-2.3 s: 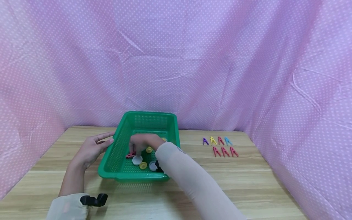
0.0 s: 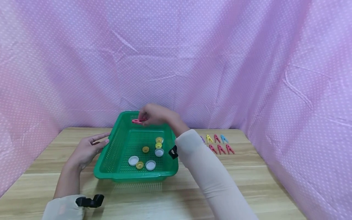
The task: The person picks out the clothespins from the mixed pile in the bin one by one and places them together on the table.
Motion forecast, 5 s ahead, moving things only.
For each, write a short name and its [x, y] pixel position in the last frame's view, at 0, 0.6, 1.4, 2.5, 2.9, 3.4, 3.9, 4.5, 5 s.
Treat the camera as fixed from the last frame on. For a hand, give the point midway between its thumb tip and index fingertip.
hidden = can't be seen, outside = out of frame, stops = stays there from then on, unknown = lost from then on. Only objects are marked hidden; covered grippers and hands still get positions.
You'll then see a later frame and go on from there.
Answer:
red clothespin: [137, 122] [154, 119] [185, 125] [205, 144] [206, 149] [206, 152] [205, 151] [204, 149] [203, 149]
right hand: [138, 125] [155, 124] [186, 130] [206, 148] [206, 154] [205, 157] [203, 156] stops

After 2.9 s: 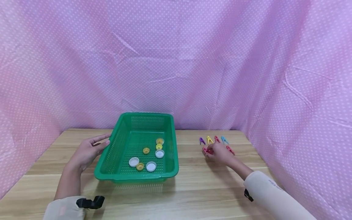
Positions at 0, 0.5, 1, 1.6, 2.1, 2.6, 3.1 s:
right hand: [206, 155] [205, 158] [203, 157] [203, 156] [203, 155] [206, 142] [197, 134]

